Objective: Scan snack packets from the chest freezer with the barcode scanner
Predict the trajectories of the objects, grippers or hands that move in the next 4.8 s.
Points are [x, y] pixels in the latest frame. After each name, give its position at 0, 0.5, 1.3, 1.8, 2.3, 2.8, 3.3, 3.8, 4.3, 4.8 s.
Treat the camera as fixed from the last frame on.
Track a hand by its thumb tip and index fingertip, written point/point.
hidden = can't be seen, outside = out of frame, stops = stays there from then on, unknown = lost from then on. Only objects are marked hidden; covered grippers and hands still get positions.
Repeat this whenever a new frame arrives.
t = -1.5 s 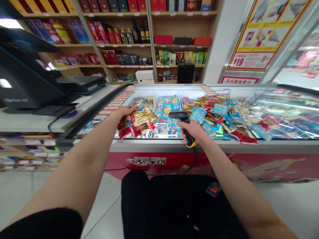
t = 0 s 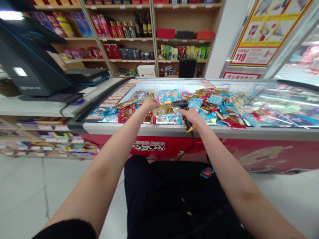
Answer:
black and yellow barcode scanner: [184, 112] [187, 111] [186, 110] [186, 110] [188, 109] [189, 109] [204, 105] [211, 104] [217, 105] [217, 106]
gold snack packet: [165, 110] [171, 109] [173, 98] [173, 98] [173, 97] [173, 97] [184, 96] [186, 101] stops
small blue and red snack packet: [207, 173] [207, 173] [207, 173] [207, 173] [207, 173] [207, 173] [207, 173] [207, 173] [208, 171] [223, 178]
left hand: [159, 106]/[159, 106] [172, 109]/[167, 105] [171, 101]/[166, 98] [171, 101]/[165, 98] [171, 100]/[165, 96] [171, 99]/[167, 96] [181, 96]/[179, 91] [202, 134]/[203, 132] [196, 184]/[199, 183] [213, 197]/[223, 181]
right hand: [177, 111]/[181, 114] [180, 111]/[184, 113] [180, 112]/[184, 115] [180, 112]/[184, 115] [181, 112]/[185, 114] [182, 112]/[187, 114] [197, 104]/[201, 107] [204, 103]/[208, 107] [209, 105]/[212, 107] [210, 105]/[213, 108]

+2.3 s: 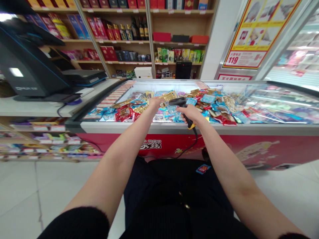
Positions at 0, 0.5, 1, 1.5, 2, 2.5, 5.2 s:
black and yellow barcode scanner: [182, 108] [184, 107] [197, 103] [204, 102] [209, 104] [209, 104] [180, 107]
gold snack packet: [169, 97] [169, 97] [179, 96] [181, 100] [181, 100] [181, 100] hidden
small blue and red snack packet: [202, 169] [202, 169] [202, 169] [202, 169] [203, 168] [216, 171] hidden
left hand: [166, 100]/[161, 96] [167, 99]/[163, 96] [177, 96]/[174, 92] [196, 131]/[197, 129] [192, 181]/[196, 180] [205, 188]/[215, 173] unknown
right hand: [176, 110]/[180, 112] [177, 110]/[181, 112] [191, 103]/[195, 106] [197, 101]/[201, 105] [202, 103]/[205, 106] [203, 104]/[206, 107] [173, 107]/[176, 109]

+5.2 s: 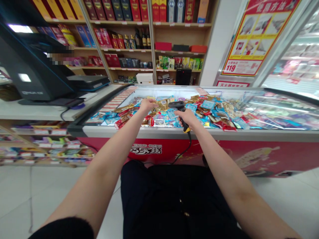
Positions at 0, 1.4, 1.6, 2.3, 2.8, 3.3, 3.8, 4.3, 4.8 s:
black and yellow barcode scanner: [181, 112] [196, 109] [202, 108] [196, 112] [178, 116] [173, 117] [175, 116] [179, 113] [181, 112]
red and brown snack packet: hidden hidden [150, 115] [150, 115] [156, 112] [156, 115] [158, 107] [162, 105] [165, 105]
right hand: [174, 113]/[177, 115] [191, 109]/[194, 112] [197, 108]/[199, 110] [189, 112]/[192, 115] [171, 116]/[175, 118] [165, 117]/[170, 119] [167, 115]/[171, 118] [172, 111]/[175, 114] [175, 111]/[177, 116]

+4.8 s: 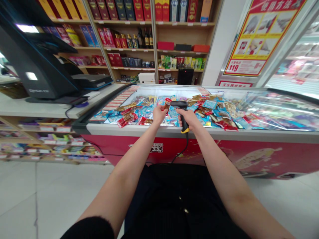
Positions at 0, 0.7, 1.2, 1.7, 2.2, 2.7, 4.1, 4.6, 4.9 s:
black and yellow barcode scanner: [182, 112] [195, 110] [198, 111] [185, 115] [176, 117] [176, 116] [184, 113] [194, 111] [202, 110]
red and brown snack packet: [166, 104] [179, 102] hidden hidden hidden hidden hidden hidden hidden
red and brown snack packet: [146, 121] [146, 121] [146, 121] [146, 121] [153, 121] [155, 120] [169, 111] [178, 106] [186, 102]
left hand: [166, 110]/[166, 108] [178, 108]/[179, 105] unknown
right hand: [177, 110]/[179, 115] [189, 108]/[192, 112] [192, 109]/[194, 113] [179, 113]/[181, 117] [170, 116]/[172, 119] [169, 116]/[172, 118] [178, 112]/[180, 116] [190, 109]/[191, 113] [197, 108]/[198, 112]

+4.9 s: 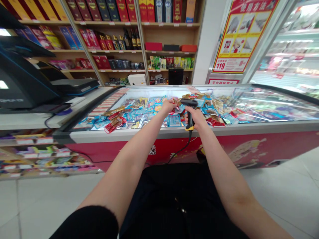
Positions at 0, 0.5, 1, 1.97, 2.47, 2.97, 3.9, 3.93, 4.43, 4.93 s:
black and yellow barcode scanner: [189, 110] [188, 111] [174, 114] [171, 117] [169, 118] [167, 118] [169, 117] [169, 117] [190, 111] [190, 114]
light blue snack packet: hidden hidden hidden [146, 113] [151, 109] [152, 109] [153, 108] [153, 108] [173, 99] [176, 101]
left hand: [177, 107]/[178, 105] [173, 111]/[174, 108] [150, 110]/[145, 107] [148, 111]/[141, 112] [150, 110]/[149, 110] [154, 107]/[148, 110] [153, 108]/[149, 109] [153, 108]/[149, 109] [171, 100]/[167, 100] [172, 106]/[173, 105]
right hand: [185, 108]/[186, 111] [183, 109]/[184, 113] [168, 113]/[171, 117] [165, 116]/[167, 119] [161, 118]/[166, 122] [158, 118]/[165, 123] [163, 119]/[167, 122] [163, 119]/[167, 121] [185, 110]/[187, 112] [184, 112]/[187, 116]

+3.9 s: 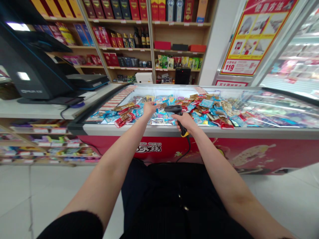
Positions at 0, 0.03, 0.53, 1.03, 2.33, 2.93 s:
black and yellow barcode scanner: [178, 116] [178, 115] [199, 111] [199, 114] [169, 115] [171, 113]
light blue snack packet: [161, 106] [161, 106] [182, 98] [184, 101] hidden hidden
left hand: [161, 106]/[157, 107] [161, 106]/[158, 107] [179, 99]/[176, 98] [180, 105]/[181, 104] [155, 114]/[152, 113] [158, 110]/[156, 109]
right hand: [171, 117]/[176, 120] [172, 117]/[176, 120] [194, 109]/[196, 112] [193, 112]/[195, 115] [162, 116]/[166, 118] [165, 112]/[167, 116]

